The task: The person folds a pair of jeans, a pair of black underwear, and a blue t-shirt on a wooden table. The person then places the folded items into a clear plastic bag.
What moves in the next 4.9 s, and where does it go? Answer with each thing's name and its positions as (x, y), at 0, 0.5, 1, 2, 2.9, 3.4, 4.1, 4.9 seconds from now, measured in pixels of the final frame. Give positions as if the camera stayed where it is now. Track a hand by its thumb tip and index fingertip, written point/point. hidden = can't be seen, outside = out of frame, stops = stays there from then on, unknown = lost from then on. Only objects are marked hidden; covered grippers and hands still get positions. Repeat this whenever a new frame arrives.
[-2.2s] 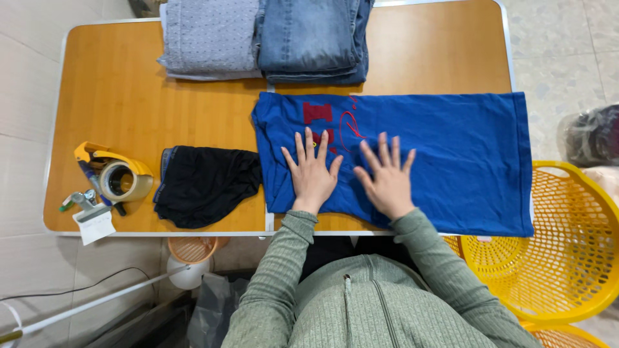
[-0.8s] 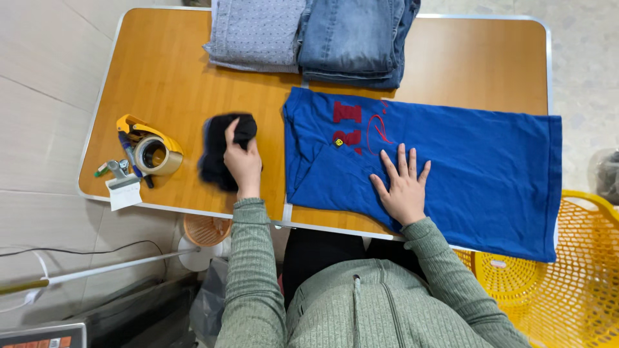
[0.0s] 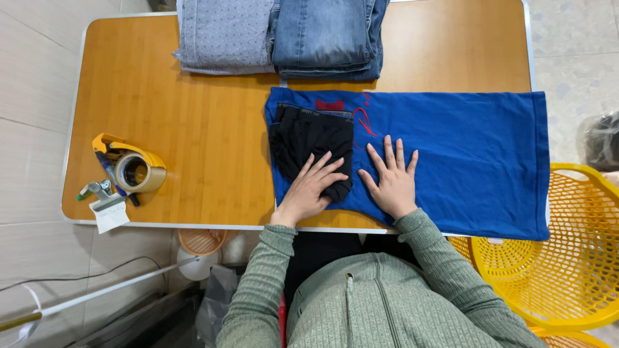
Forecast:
blue t-shirt: (408, 159) (409, 157) (406, 156) (408, 158) (376, 152) (370, 153) (374, 152) (372, 157)
left hand: (328, 196)/(346, 177) (351, 156)/(336, 121) (354, 154)/(341, 121) (352, 153)/(338, 121) (354, 156)/(340, 123) (383, 177)/(372, 146) (488, 129)/(455, 118) (353, 106)/(346, 96)
right hand: (360, 172)/(369, 145) (362, 172)/(371, 144) (502, 183)/(552, 178) (523, 200)/(531, 203) (390, 211)/(399, 207) (438, 191)/(464, 174) (433, 221)/(452, 193) (394, 246)/(380, 198)

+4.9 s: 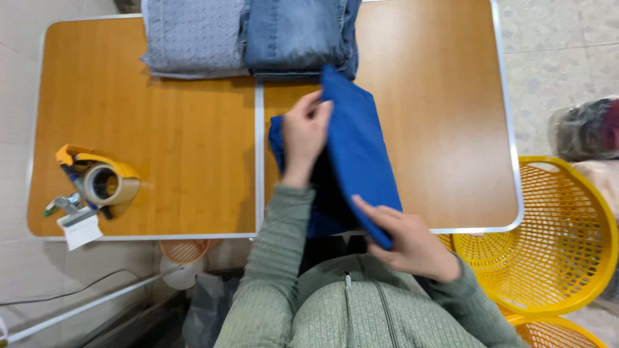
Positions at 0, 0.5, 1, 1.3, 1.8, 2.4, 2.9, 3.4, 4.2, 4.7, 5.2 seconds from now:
blue t-shirt: (348, 155) (323, 159) (324, 160) (331, 153) (335, 154) (328, 159) (336, 151) (336, 155) (319, 145) (306, 135) (313, 135)
left hand: (327, 105)/(320, 94) (262, 139)/(260, 137) (264, 117)/(250, 107) (261, 157)/(257, 158) (263, 163)/(264, 169) (259, 167)/(241, 154) (268, 158)/(262, 157) (318, 166)/(295, 137) (321, 190)/(305, 158) (305, 177)/(285, 152) (294, 227)/(274, 199)
right hand: (372, 243)/(356, 196) (320, 243)/(299, 217) (314, 216)/(325, 172) (368, 173)/(387, 139) (388, 177)/(388, 172) (357, 158)/(377, 129) (329, 163)/(343, 128) (330, 164)/(343, 125) (330, 169)/(337, 134) (317, 166)/(324, 128) (314, 189)/(322, 150)

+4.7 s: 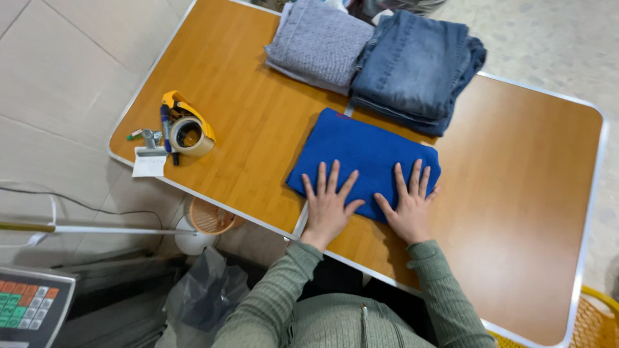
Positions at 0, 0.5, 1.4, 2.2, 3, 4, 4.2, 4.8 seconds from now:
blue t-shirt: (366, 164) (367, 170) (399, 170) stops
clear plastic bag: (205, 297) (205, 297) (205, 297) outside outside (426, 281) (457, 282) (418, 217)
left hand: (361, 202)/(355, 173) (334, 243)/(330, 210) (265, 273)/(248, 269) (268, 342)/(263, 343) (234, 325)/(227, 326) (455, 312)/(439, 300) (470, 308)/(453, 278) (436, 238)/(431, 236)
right hand: (377, 198)/(399, 167) (369, 217)/(391, 186) (346, 246)/(347, 219) (301, 268)/(301, 239) (301, 268)/(298, 245) (450, 269)/(441, 259) (446, 275)/(436, 270) (456, 282)/(460, 271)

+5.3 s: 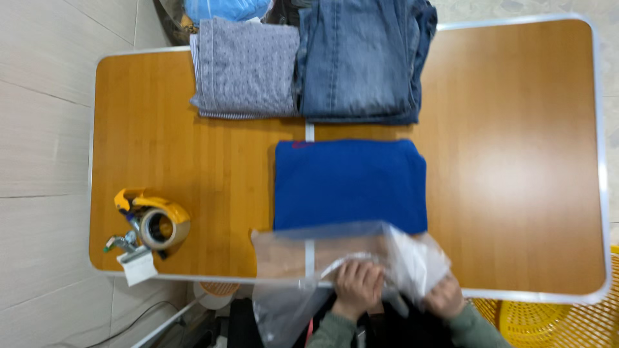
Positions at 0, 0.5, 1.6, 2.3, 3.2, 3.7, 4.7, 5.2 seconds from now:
clear plastic bag: (343, 269) (343, 289) outside outside outside outside outside outside
left hand: (383, 272)/(379, 268) (377, 280)/(375, 276) (317, 238)/(340, 224) (523, 267)/(510, 257) outside outside outside outside
right hand: (424, 291)/(417, 279) (408, 281)/(418, 282) (617, 238)/(568, 236) outside/(591, 267) outside outside outside outside

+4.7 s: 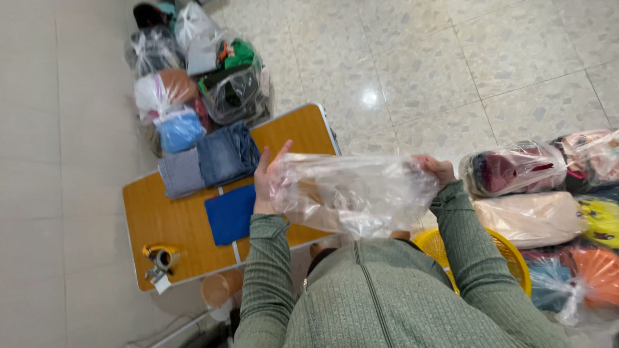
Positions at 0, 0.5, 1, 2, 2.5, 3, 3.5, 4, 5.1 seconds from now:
clear plastic bag: (354, 191) (344, 220) (294, 216) (277, 222) (265, 193) (291, 211) (276, 215) (280, 183) (304, 179)
left hand: (269, 153)/(292, 148) (313, 191)/(308, 176) (250, 206)/(259, 209) (250, 231)/(213, 207) (231, 208)/(231, 200) (214, 242)/(221, 237) (224, 230)/(219, 225) (260, 195)/(240, 183) (286, 190)/(290, 181)
right hand: (426, 160)/(412, 164) (386, 179)/(367, 186) (345, 176)/(372, 157) (297, 200)/(286, 185) (301, 190)/(322, 151) (355, 164)/(359, 162) (320, 187)/(341, 182) (324, 174)/(344, 172) (314, 194)/(308, 178)

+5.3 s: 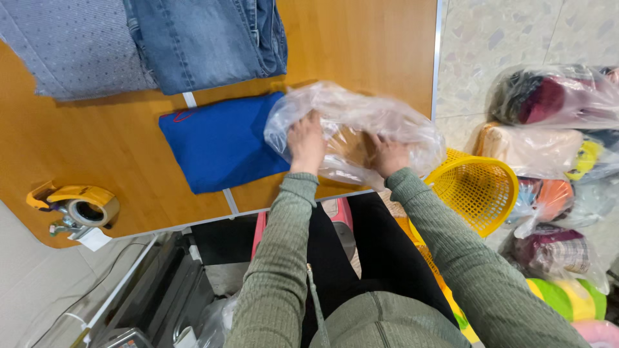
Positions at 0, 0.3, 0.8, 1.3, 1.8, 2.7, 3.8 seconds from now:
clear plastic bag: (353, 135) (355, 132) (358, 129) (360, 129) (374, 136) stops
left hand: (325, 140)/(316, 113) (333, 133)/(330, 114) (350, 142)/(351, 130) (382, 156)/(399, 125) (377, 140)/(387, 129) (352, 155)/(355, 130) (347, 154)/(345, 139)
right hand: (368, 152)/(365, 126) (368, 142)/(372, 127) (403, 116)/(401, 115) (429, 133)/(436, 122) (437, 142)/(453, 130) (369, 131)/(373, 99) (353, 149)/(345, 126)

